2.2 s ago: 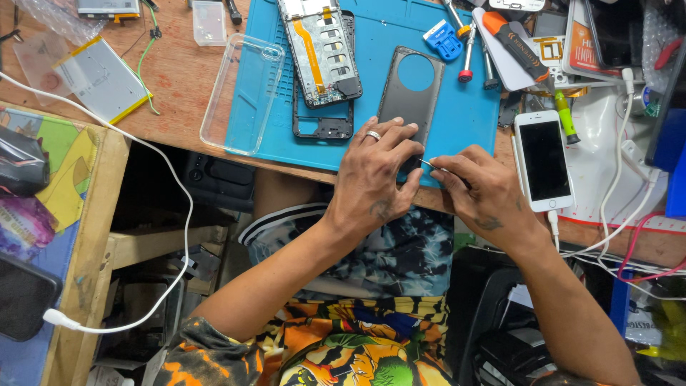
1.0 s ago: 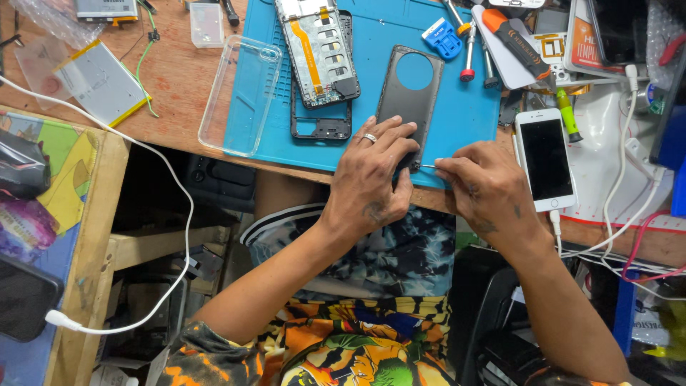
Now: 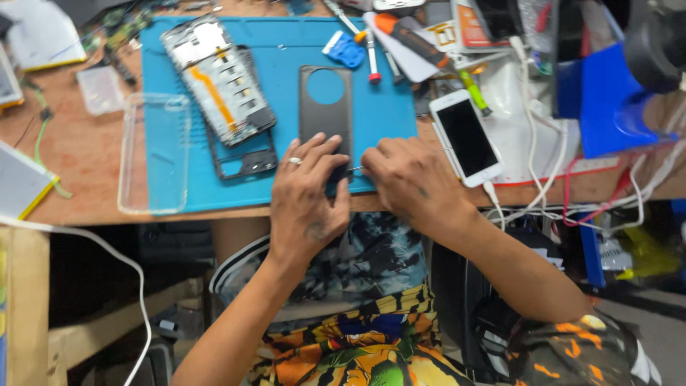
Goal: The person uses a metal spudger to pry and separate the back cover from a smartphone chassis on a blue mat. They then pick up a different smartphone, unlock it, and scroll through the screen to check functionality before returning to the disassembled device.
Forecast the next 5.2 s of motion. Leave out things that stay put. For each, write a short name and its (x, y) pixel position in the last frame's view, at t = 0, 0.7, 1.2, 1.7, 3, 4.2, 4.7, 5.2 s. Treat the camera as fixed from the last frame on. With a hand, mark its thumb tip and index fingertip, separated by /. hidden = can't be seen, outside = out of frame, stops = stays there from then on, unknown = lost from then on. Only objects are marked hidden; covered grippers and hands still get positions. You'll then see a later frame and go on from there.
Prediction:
dark gray phone back cover with round cutout: (325, 124) (343, 126) (339, 125) (334, 126) (331, 129) (322, 123) stops
thin metal spudger: (360, 168) hidden hidden hidden (364, 220) (367, 169) (362, 164) (362, 158)
left hand: (340, 181)/(342, 161) (355, 185)/(356, 159) (352, 182)/(357, 155) (349, 184)/(355, 157) (329, 179)/(339, 161) (337, 174)/(341, 150) stops
right hand: (367, 174)/(376, 168) (362, 172)/(362, 168) (366, 173)/(361, 168) (360, 177)/(357, 176) (372, 232)/(370, 225) (381, 182)/(370, 166) (378, 182)/(365, 162) (373, 170)/(364, 156)

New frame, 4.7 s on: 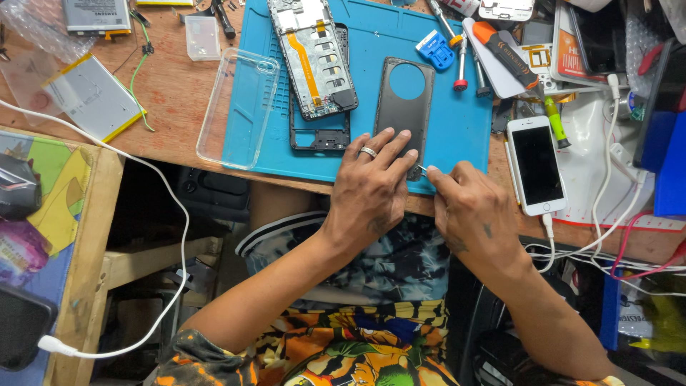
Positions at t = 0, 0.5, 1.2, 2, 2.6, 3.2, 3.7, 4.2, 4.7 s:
right hand: (437, 191)/(430, 168) (438, 178)/(432, 163) (442, 193)/(427, 168) (443, 186)/(433, 168) (441, 194)/(426, 169) (444, 187)/(424, 166) (448, 178)/(441, 168) (450, 188)/(429, 166) (446, 188)/(427, 166)

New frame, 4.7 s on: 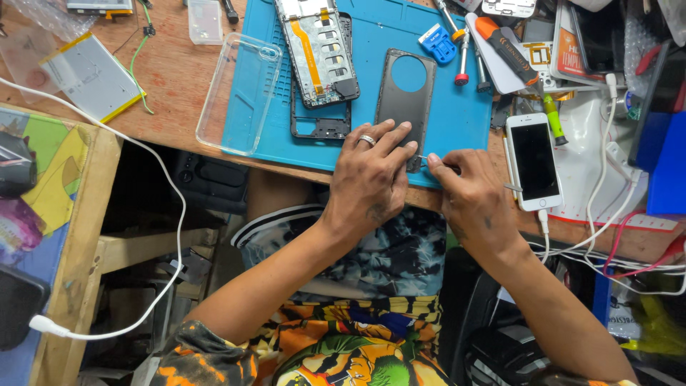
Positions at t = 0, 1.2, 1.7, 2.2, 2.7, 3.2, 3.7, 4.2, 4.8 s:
thin metal spudger: (428, 158) (432, 159) (430, 159) (430, 158) (429, 164) (427, 169) (439, 166) hidden hidden
left hand: (401, 164)/(412, 144) (400, 164)/(411, 145) (401, 166)/(411, 147) (400, 166)/(411, 146) (399, 166)/(411, 146) (398, 167)/(410, 149) (396, 165)/(410, 140) (395, 167)/(415, 148) (395, 198)/(407, 186)
right hand: (445, 180)/(427, 156) (436, 167)/(438, 160) (444, 166)/(442, 165) (438, 164)/(443, 164) (439, 171)/(435, 168) (433, 177)/(436, 170) (440, 174)/(440, 161) (451, 182)/(456, 195) (425, 222)/(416, 214)

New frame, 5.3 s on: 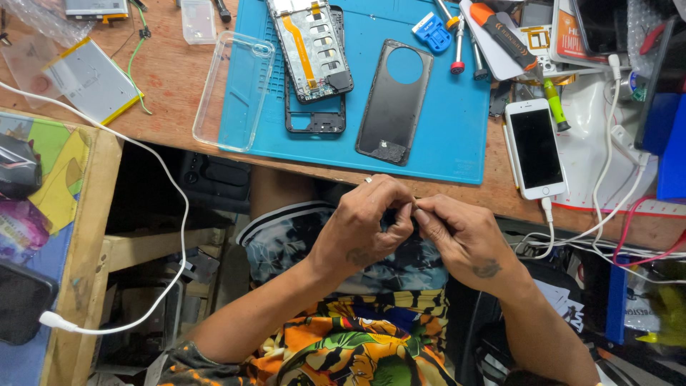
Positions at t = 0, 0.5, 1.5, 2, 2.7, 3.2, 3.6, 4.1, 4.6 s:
thin metal spudger: hidden hidden (416, 154) (427, 153) (430, 151) (426, 148) (425, 148) (427, 153) (431, 158)
left hand: (411, 208)/(404, 199) (346, 189)/(357, 194) (394, 163)/(395, 139) (413, 161)/(406, 144) (416, 162)/(406, 145) (412, 159)/(410, 131) stops
right hand: (420, 218)/(412, 209) (430, 213)/(418, 186) (427, 170)/(422, 154) (442, 181)/(432, 150) (445, 176)/(435, 150) (435, 168)/(435, 151) stops

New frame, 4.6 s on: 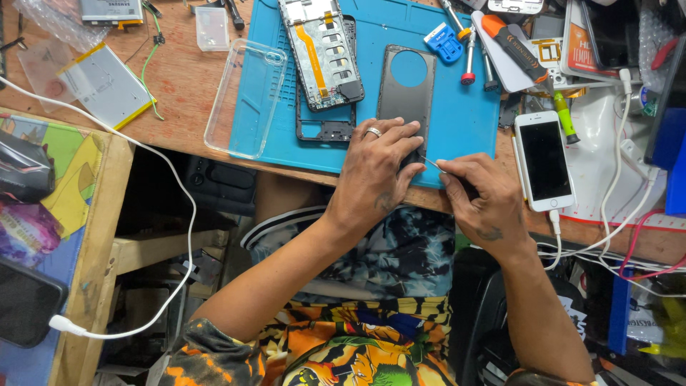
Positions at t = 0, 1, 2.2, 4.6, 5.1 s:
dark gray phone back cover with round cutout: (405, 105) (408, 105) (408, 102) (406, 88) (402, 83)
thin metal spudger: (437, 166) (442, 161) (460, 190) hidden hidden
left hand: (421, 168)/(420, 141) (412, 154)/(417, 160) (410, 149)/(426, 143) (432, 167)/(438, 154) (446, 153)/(438, 151)
right hand: (441, 176)/(441, 162) (450, 174)/(449, 160) (468, 200)/(464, 180) unknown

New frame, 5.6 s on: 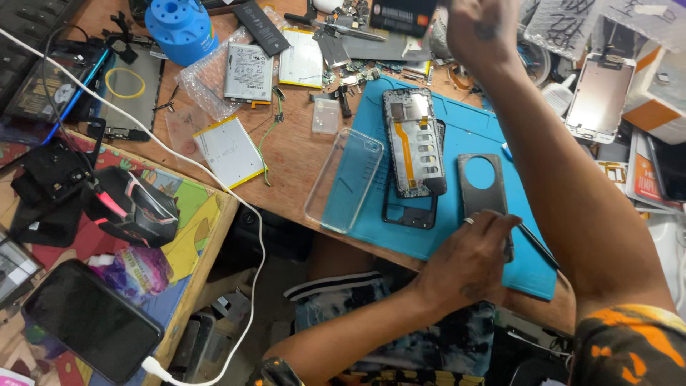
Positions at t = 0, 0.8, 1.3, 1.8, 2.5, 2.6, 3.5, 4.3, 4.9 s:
large smartphone with lit screen: (408, 13) (557, 225) (564, 214) (564, 215) (545, 211) (542, 209) (536, 208) (536, 198) (540, 203)
left hand: (500, 251)/(517, 219) (488, 255)/(506, 243) (528, 283)/(513, 221) (527, 283)/(515, 224) (487, 276)/(505, 225) (483, 272)/(499, 224) (493, 271)/(498, 232) (509, 274)/(504, 219) (500, 269)/(498, 221)
right hand: outside/(455, 3) (597, 231)/(573, 215) (616, 243)/(577, 210) (620, 249)/(576, 215) (551, 275)/(554, 203) (538, 281)/(555, 202) (527, 219)/(536, 209) (561, 230)/(553, 186) (527, 268)/(553, 188)

